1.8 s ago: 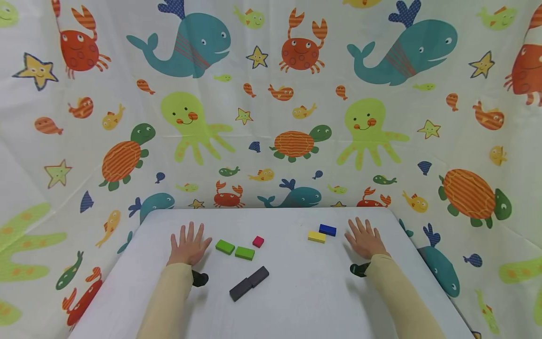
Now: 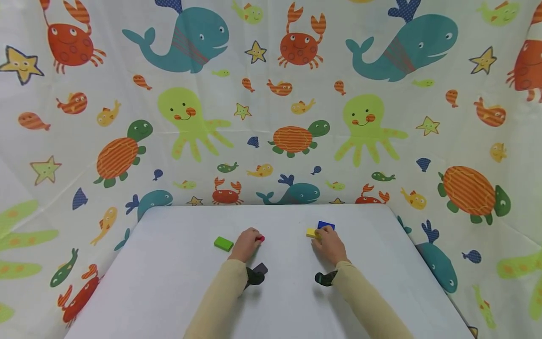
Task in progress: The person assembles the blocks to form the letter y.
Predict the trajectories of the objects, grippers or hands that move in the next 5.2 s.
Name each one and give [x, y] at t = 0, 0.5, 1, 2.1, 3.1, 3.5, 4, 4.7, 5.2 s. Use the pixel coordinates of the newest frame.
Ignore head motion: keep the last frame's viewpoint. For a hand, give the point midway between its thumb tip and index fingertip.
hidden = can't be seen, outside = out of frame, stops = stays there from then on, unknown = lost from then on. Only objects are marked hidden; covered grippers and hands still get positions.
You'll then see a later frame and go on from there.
small red block: [260, 239] [270, 242] [277, 244] [290, 246] [296, 247] stops
left hand: [257, 242] [267, 247] [274, 248] [287, 249] [292, 249] stops
right hand: [309, 238] [309, 234] [320, 235] [316, 233] [313, 236] [313, 237] [307, 239] [302, 242] [303, 242]

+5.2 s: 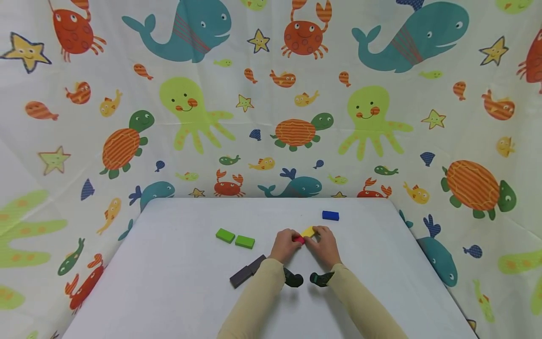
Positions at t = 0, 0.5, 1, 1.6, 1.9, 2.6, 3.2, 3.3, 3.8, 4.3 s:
right hand: [305, 234] [305, 234] [305, 234] [317, 222] [328, 215] [326, 215] [324, 215] [324, 215] [323, 221] [321, 222]

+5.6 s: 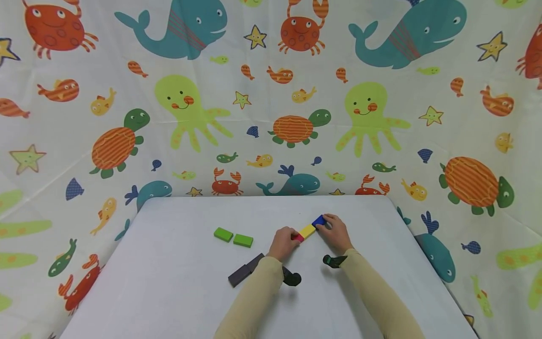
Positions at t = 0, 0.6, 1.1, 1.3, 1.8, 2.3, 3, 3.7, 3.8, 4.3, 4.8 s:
left hand: [295, 240] [295, 240] [295, 240] [295, 241] [295, 241] [295, 241] [295, 240] [253, 231] [248, 234] [244, 238] [244, 238]
right hand: [316, 222] [314, 222] [314, 222] [314, 222] [314, 222] [314, 221] [313, 222] [303, 233] [301, 236] stops

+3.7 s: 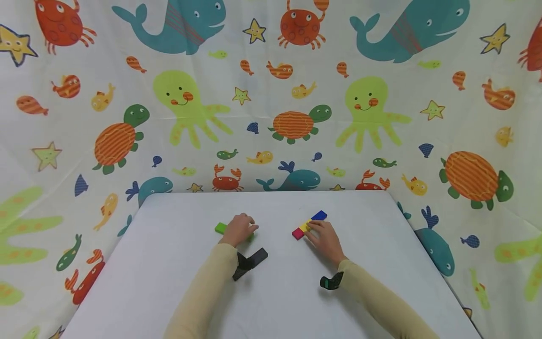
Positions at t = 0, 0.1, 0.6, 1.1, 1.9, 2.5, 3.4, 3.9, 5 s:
green block: [248, 236] [248, 236] [246, 236] [246, 236] [246, 236] [247, 236] [245, 235] [257, 227] [281, 223]
left hand: [252, 228] [246, 231] [243, 235] [243, 235] [242, 236] [243, 235] [240, 238] [251, 229] [277, 221]

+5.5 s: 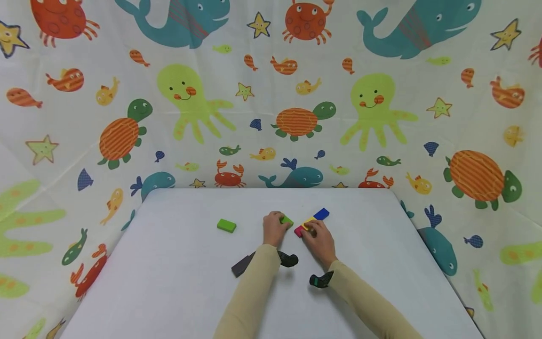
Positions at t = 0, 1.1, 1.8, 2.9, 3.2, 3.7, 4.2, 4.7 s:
left hand: [283, 220] [289, 222] [290, 222] [289, 223] [286, 221] [230, 214] [221, 227] [226, 228]

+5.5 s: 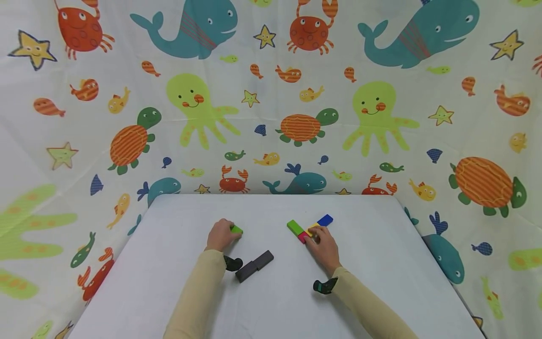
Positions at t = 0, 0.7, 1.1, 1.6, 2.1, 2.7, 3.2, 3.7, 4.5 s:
green block: [235, 230] [237, 229] [247, 228] [262, 227] [267, 225] [275, 211] [276, 217] [279, 215] [286, 216]
left hand: [231, 233] [234, 232] [245, 230] [259, 229] [263, 227] [271, 214] [271, 217] [274, 215] [280, 217]

